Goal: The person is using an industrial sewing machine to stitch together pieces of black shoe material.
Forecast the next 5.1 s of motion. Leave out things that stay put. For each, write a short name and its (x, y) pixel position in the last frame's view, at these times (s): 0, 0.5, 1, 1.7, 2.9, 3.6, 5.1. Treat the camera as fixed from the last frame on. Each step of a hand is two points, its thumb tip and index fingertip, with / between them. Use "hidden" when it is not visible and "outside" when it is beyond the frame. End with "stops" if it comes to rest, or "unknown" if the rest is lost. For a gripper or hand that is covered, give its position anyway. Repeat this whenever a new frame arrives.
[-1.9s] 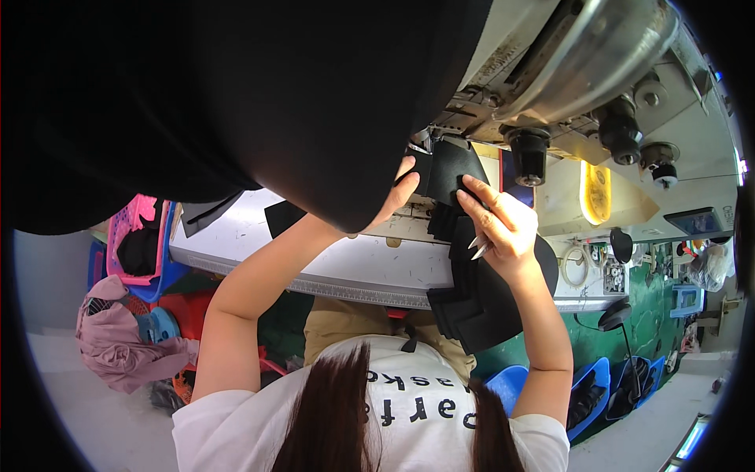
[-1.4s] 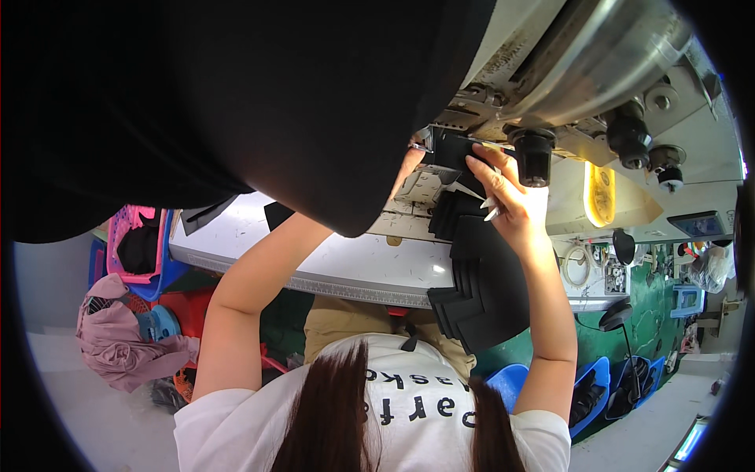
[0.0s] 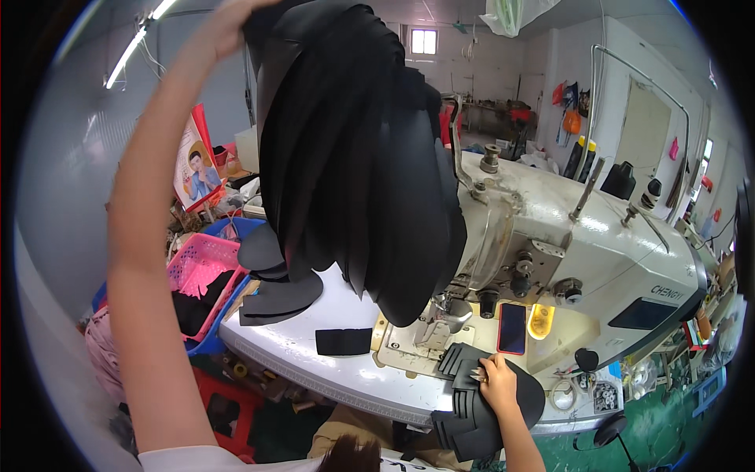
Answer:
metal thread snips: (479, 373) (486, 371) (495, 381) (651, 415) (488, 311) (493, 315) (454, 362)
black shoe upper piece: (519, 395) (519, 395) (519, 395) (561, 428) (476, 350) (475, 349) (481, 316)
small black fabric panel: (343, 342) (343, 342) (343, 342) (343, 342) (429, 327) (432, 325) (439, 314)
left hand: outside outside/(273, 6) (321, 345)/(326, 326) (475, 419)/(485, 401) (427, 319)/(425, 313) (427, 316)/(430, 310) (425, 335)/(430, 331)
right hand: (482, 373)/(482, 363) (484, 371)/(490, 366) (497, 380)/(496, 371) (620, 385)/(621, 379) (487, 324)/(486, 323) (487, 322)/(488, 326) (461, 346)/(459, 329)

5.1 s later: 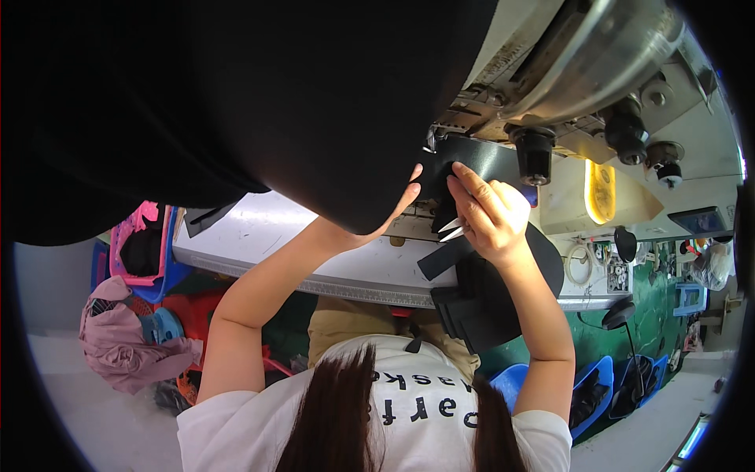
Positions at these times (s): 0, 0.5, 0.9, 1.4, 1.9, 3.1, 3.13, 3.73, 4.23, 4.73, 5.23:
metal thread snips: (454, 229) (457, 186) (449, 241) (464, 218) (450, 202) (446, 227) (446, 228) (450, 237) (468, 245) (478, 212) (496, 187)
black shoe upper piece: (490, 163) (460, 217) (491, 167) (502, 166) (459, 155) (478, 171) (477, 171) (474, 167) (465, 168) (458, 153) (466, 153)
small black fabric panel: (427, 175) (432, 151) (429, 161) (425, 173) (422, 184) (409, 176) (409, 177) (412, 177) (425, 173) (433, 158) hidden
left hand: (406, 194)/(414, 189) (404, 165)/(415, 158) (392, 165)/(412, 151) (340, 176)/(358, 162) (415, 169)/(401, 155) (411, 145)/(407, 112) (411, 145)/(407, 112) (404, 148)/(402, 119) (402, 182)/(415, 183) (409, 165)/(417, 159) (386, 126)/(390, 107)
right hand: (461, 204)/(456, 180) (467, 168)/(455, 150) (448, 217)/(435, 193) (469, 210)/(454, 195) (452, 188)/(453, 157) (452, 209)/(449, 168) (451, 209)/(449, 168) (457, 216)/(450, 180) (466, 224)/(454, 194) (474, 195)/(457, 162) (505, 180)/(484, 151)

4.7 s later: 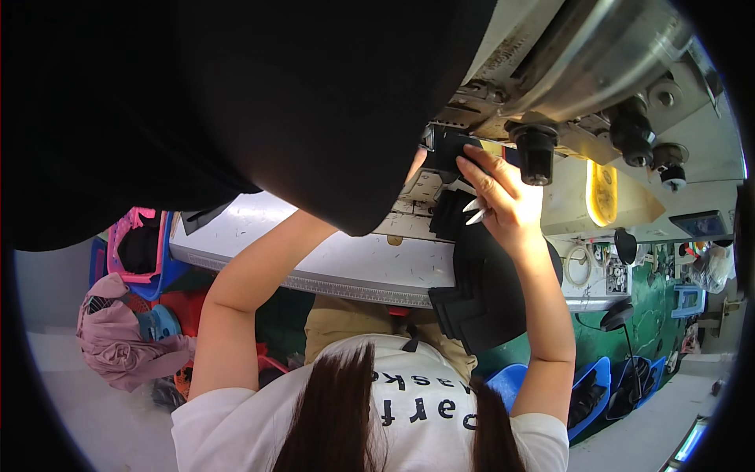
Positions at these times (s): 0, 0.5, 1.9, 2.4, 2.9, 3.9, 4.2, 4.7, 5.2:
metal thread snips: (477, 211) (496, 186) (483, 229) (497, 231) (502, 232) (499, 223) (496, 224) (422, 292) (562, 312)
stack of black shoe uppers: (203, 218) (203, 218) (203, 218) (203, 218) (203, 218) (211, 192) (229, 191) (391, 282) (500, 271)
left hand: (407, 163)/(416, 157) (384, 123)/(389, 104) unknown
right hand: (473, 194)/(456, 160) (505, 179)/(483, 150) (487, 226)/(487, 213) (500, 229)/(502, 224) (502, 226)/(504, 221) (501, 224)/(502, 216) (499, 224)/(500, 216) (395, 282)/(403, 246) (549, 282)/(556, 271)

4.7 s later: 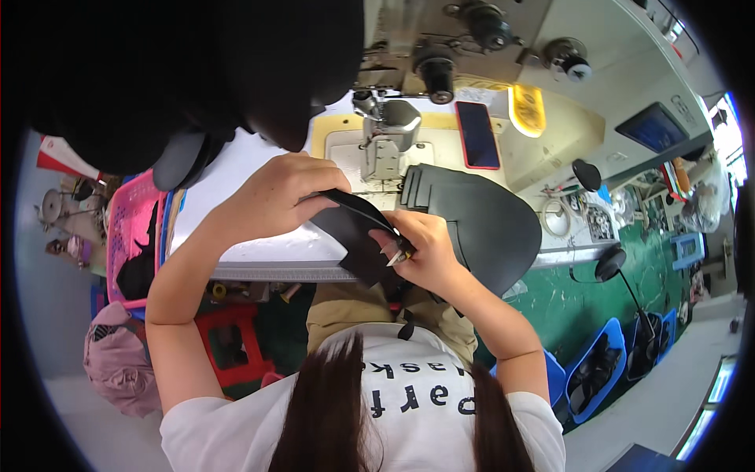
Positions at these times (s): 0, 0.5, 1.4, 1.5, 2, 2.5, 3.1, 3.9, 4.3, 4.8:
metal thread snips: (399, 256) (547, 263) (553, 274) (550, 266) (520, 237) (459, 176) (461, 182) (542, 193) (440, 150) (448, 139)
stack of black shoe uppers: (357, 230) (474, 230) (475, 237) stops
pile of small black fabric panels: hidden hidden (287, 130) (286, 121) (259, 193) (259, 197) (235, 187) stops
small black fabric panel: hidden hidden hidden hidden hidden hidden (299, 226) (378, 224) (345, 193) (371, 173)
black shoe upper piece: hidden hidden hidden hidden hidden hidden hidden (513, 251) (438, 200) (446, 194)
left hand: (330, 209)/(345, 193) (352, 166)/(353, 149) (268, 119)/(267, 94) (260, 122)/(259, 96) (259, 233)/(252, 198) (252, 202)/(246, 180) (295, 214)/(293, 205) (393, 209)/(391, 205) (352, 154)/(339, 162) (378, 144)/(370, 136)
right hand: (373, 251)/(374, 215) (525, 234)/(532, 225) (547, 261)/(551, 259) (543, 254)/(546, 251) (509, 221)/(511, 220) (460, 178)/(456, 162) (468, 182)/(465, 175) (512, 187)/(517, 174) (427, 150)/(425, 132) (425, 142)/(424, 128)

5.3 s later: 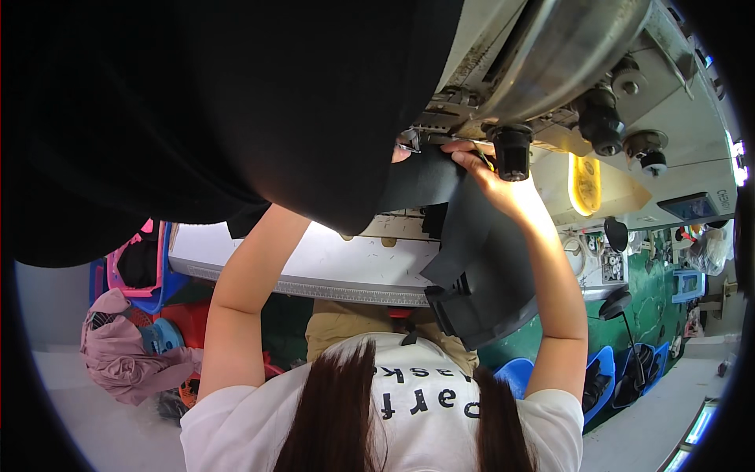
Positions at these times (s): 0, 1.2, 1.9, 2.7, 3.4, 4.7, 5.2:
metal thread snips: (484, 159) (486, 153) (446, 224) (450, 166) (456, 217) (443, 228) (445, 224)
small black fabric panel: (396, 189) (405, 182) (420, 170) (429, 147) hidden (401, 178) (403, 172)
black shoe upper piece: (470, 218) (469, 208) (480, 158) (459, 231) (452, 182) (450, 153) (444, 153)
left hand: (389, 154)/(388, 144) (388, 147)/(390, 135) (384, 193)/(400, 187) (388, 158)/(400, 151) (341, 182)/(357, 167) (390, 147)/(391, 124) (396, 141)/(398, 113)
right hand: (457, 161)/(446, 151) (458, 153)/(449, 140) (448, 202)/(439, 177) (458, 163)/(445, 140) (460, 216)/(444, 195) (453, 213)/(442, 169) (458, 210)/(442, 168)

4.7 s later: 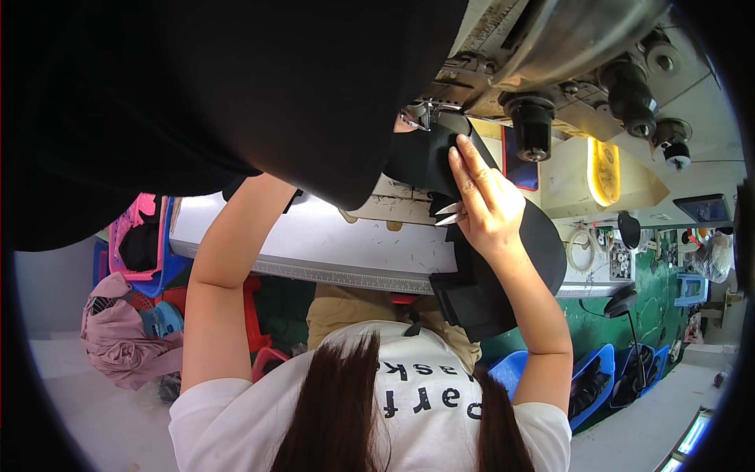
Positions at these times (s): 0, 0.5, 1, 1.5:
metal thread snips: (451, 214) (453, 209) (470, 223) (474, 221)
small black fabric panel: (408, 159) (411, 154) (419, 157) (425, 151)
left hand: (398, 128)/(400, 104) (404, 121)/(407, 93) (410, 176)/(407, 147) (399, 163)/(413, 164)
right hand: (461, 198)/(452, 151) (467, 195)/(452, 150) (477, 202)/(462, 166) (473, 202)/(459, 166)

